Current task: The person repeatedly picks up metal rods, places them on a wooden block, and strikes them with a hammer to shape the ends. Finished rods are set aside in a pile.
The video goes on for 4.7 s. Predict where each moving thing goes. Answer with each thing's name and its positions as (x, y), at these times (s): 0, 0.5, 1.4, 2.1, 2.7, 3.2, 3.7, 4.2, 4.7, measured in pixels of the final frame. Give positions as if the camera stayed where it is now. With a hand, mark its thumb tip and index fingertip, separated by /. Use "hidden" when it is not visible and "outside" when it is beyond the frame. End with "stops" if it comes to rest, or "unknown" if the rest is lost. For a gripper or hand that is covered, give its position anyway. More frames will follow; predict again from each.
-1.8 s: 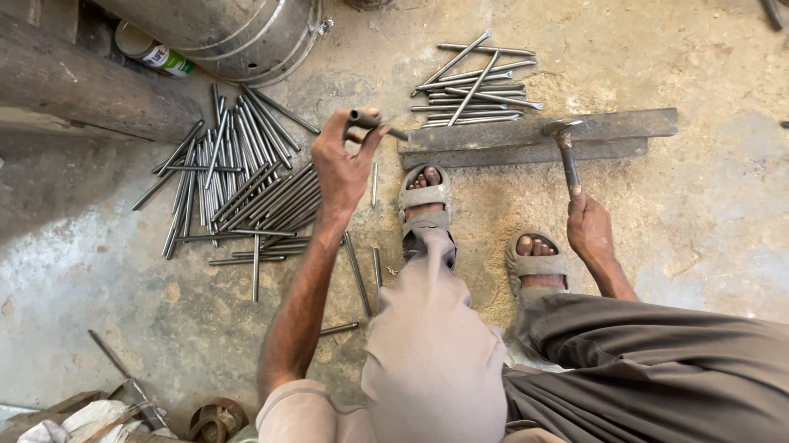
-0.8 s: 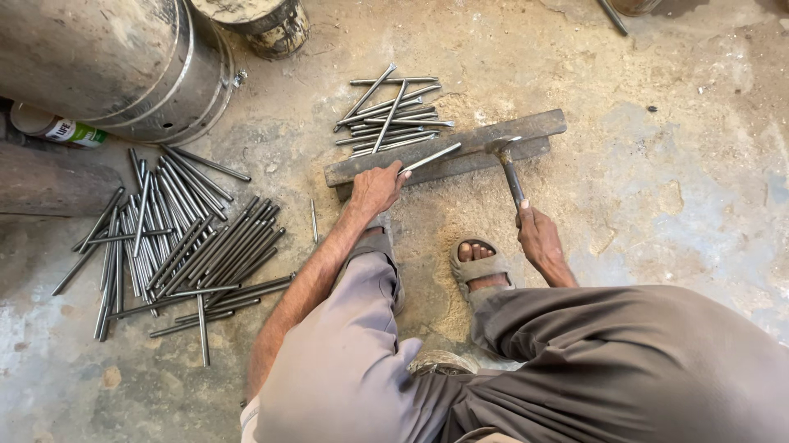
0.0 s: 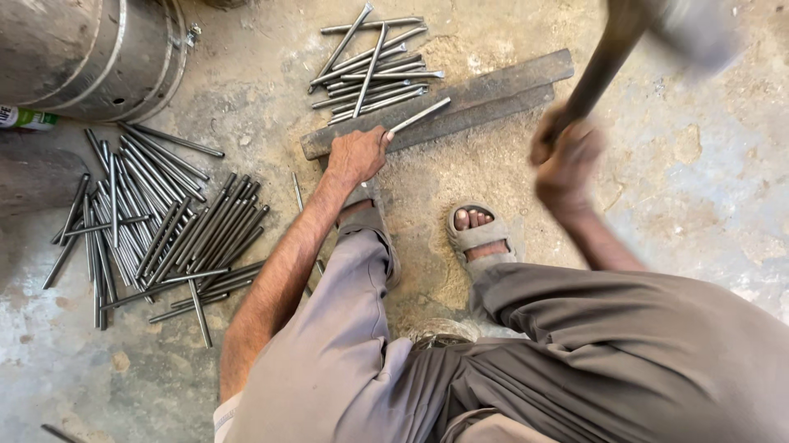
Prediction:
hammer: (613, 55) (581, 47) (505, 113) (475, 122) (486, 101) (487, 76) (483, 109) (494, 127) (495, 125)
metal rod: (407, 123) (405, 120) (405, 121) (401, 119) (401, 118) (400, 125) (407, 123) (387, 165) (402, 121)
left hand: (389, 135)/(379, 139) (390, 135)/(380, 139) (391, 137)/(380, 134) (387, 132)/(371, 132) (385, 132)/(373, 125) (389, 135)/(373, 135) (387, 144)/(376, 140) (394, 166)/(382, 163) (393, 136)/(378, 118)
right hand: (576, 127)/(540, 144) (557, 121)/(531, 135) (522, 149)/(515, 179) (489, 146)/(491, 178) (505, 129)/(503, 158) (509, 120)/(502, 153) (501, 139)/(502, 162) (506, 155)/(502, 177) (510, 151)/(506, 180)

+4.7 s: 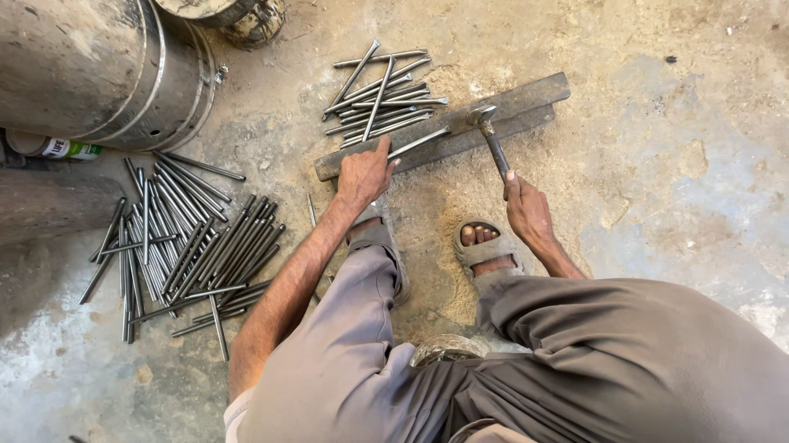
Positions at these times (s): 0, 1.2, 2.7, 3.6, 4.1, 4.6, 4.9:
hammer: (496, 149) (514, 98) (466, 149) (469, 141) (473, 149) (475, 146) (472, 162)
metal rod: (407, 148) (410, 150) (384, 210) (410, 152) stops
left hand: (398, 162)/(384, 146) (398, 161)/(386, 161) (394, 209)/(387, 206) (399, 160)/(388, 166) (405, 164)/(389, 167) (401, 161)/(386, 166) (404, 167)/(387, 169)
right hand: (511, 173)/(509, 200) (528, 153)/(519, 180) (479, 169)/(486, 198) (487, 165)/(492, 185) (487, 169)/(496, 190) (495, 170)/(502, 192) (496, 180)/(500, 201)

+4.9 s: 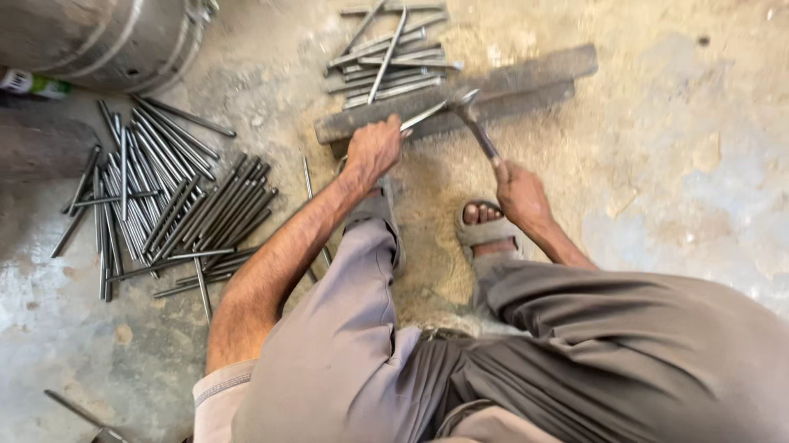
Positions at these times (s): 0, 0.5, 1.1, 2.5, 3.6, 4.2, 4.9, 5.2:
hammer: (481, 135) (509, 125) (502, 132) (512, 135) (526, 121) (516, 125) (524, 128) (527, 128)
metal rod: (412, 122) (396, 170) (396, 177) (357, 40) stops
metal rod: hidden hidden hidden hidden (255, 206) (250, 168) (427, 110) (428, 104)
left hand: (407, 135)/(389, 135) (410, 171)/(402, 171) (410, 183)/(405, 175) (353, 84)/(327, 66) (279, 200)/(266, 178) (262, 170)/(244, 158) (389, 123)/(377, 122) (385, 115)/(375, 113)
right hand: (504, 156)/(505, 179) (520, 153)/(517, 172) (511, 159)/(508, 179) (519, 163)/(518, 185) (534, 145)/(532, 179) (527, 152)/(522, 180) (537, 157)/(526, 184) (536, 160)/(525, 184)

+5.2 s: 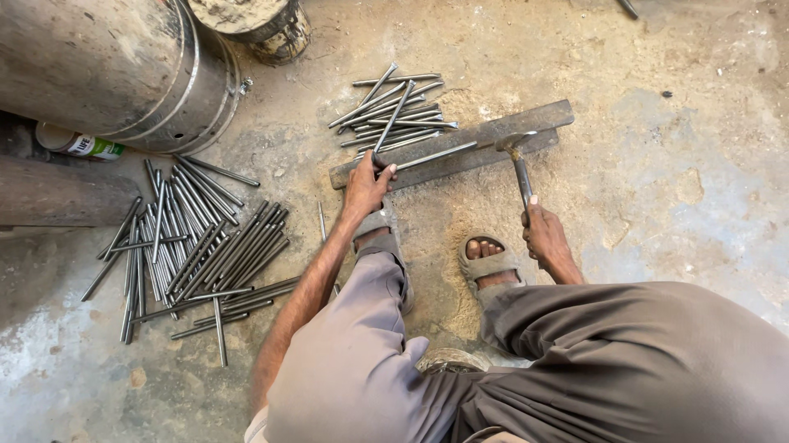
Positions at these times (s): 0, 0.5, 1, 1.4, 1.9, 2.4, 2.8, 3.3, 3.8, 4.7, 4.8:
hammer: (521, 175) (500, 170) (499, 161) (498, 167) (670, 102) (649, 107) (554, 120) (519, 159) (488, 173) (576, 126) (500, 164)
left hand: (393, 167)/(384, 166) (404, 176)/(392, 179) (418, 156)/(404, 155) (413, 157)/(397, 157) (413, 161)/(399, 162) (410, 167)/(395, 167) (404, 171)/(394, 172) (409, 170)/(396, 163) (414, 169)/(396, 169) (410, 175)/(390, 178) (409, 172)/(389, 177)
right hand: (532, 203)/(525, 225) (513, 195)/(514, 221) (514, 183)/(511, 214) (513, 192)/(509, 218) (648, 148)/(598, 152) (609, 170)/(574, 172) (554, 174)/(537, 192) (529, 188)/(521, 216) (501, 197)/(502, 224) (551, 188)/(566, 171) (516, 185)/(514, 201)

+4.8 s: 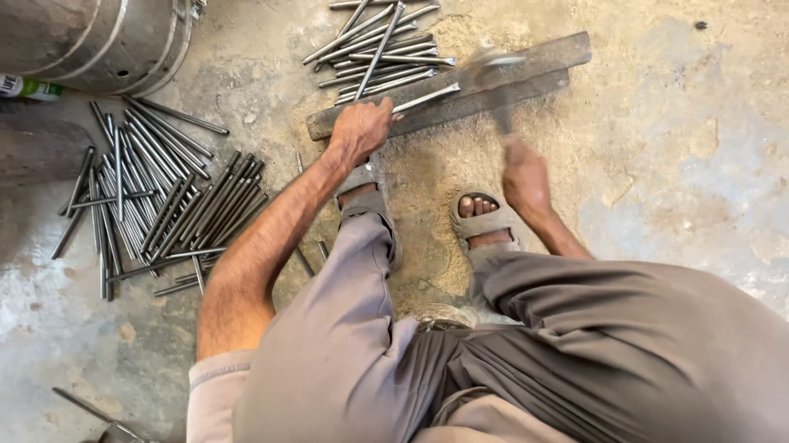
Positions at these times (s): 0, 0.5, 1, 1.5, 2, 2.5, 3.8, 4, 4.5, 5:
hammer: (501, 106) (487, 111) (497, 107) (497, 106) (484, 115) (498, 95) (491, 109) stops
metal rod: (417, 101) (410, 104) (406, 144) (417, 97) (413, 100) (412, 103) (416, 100) (402, 141) (414, 127) (415, 101)
left hand: (398, 113)/(376, 118) (399, 109)/(380, 108) (412, 148)/(399, 146) (399, 115)/(385, 121) (402, 109)/(382, 109) (400, 113)/(380, 117) (403, 117)/(382, 116) (401, 148)/(394, 141) (408, 141)/(398, 144) (407, 114)/(388, 104)
right hand: (517, 132)/(513, 148) (498, 144)/(500, 162) (507, 136)/(505, 156) (508, 136)/(502, 163) (499, 141)/(503, 167) (519, 126)/(513, 155) (506, 137)/(507, 156) (503, 144)/(503, 163) (501, 142)/(500, 164) (507, 143)/(506, 170)

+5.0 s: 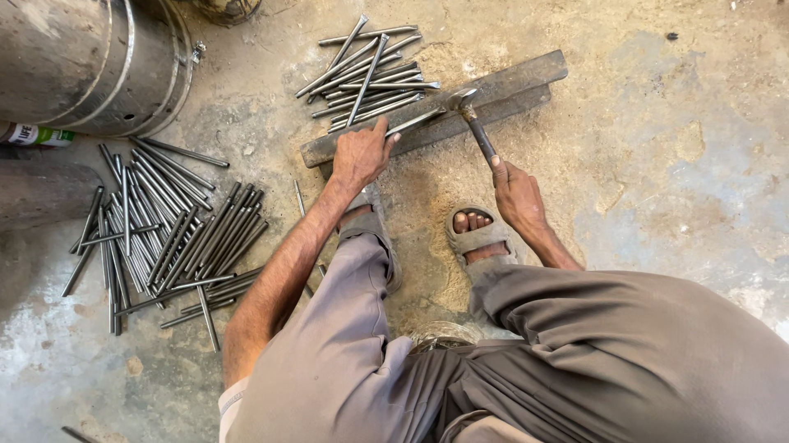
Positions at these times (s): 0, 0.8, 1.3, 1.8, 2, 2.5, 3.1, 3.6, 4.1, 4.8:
metal rod: (404, 126) (403, 130) (400, 132) (388, 187) (386, 180) (400, 151) (408, 142) (414, 141) (414, 135) (377, 96)
left hand: (398, 138)/(379, 129) (396, 135)/(382, 132) (386, 136)/(378, 133) (395, 186)/(388, 187) (392, 182)/(386, 181) (400, 158)/(391, 161) (405, 153)/(392, 158) (409, 149)/(397, 154) (406, 153)/(396, 155) (375, 99)/(358, 75)
right hand: (495, 159)/(498, 185) (489, 153)/(495, 178) (487, 163)/(494, 186) (488, 163)/(490, 179) (488, 161)/(489, 175) (485, 160)/(486, 174) (483, 160)/(489, 178) (494, 149)/(502, 167) (496, 151)/(500, 163) (493, 154)/(498, 170)

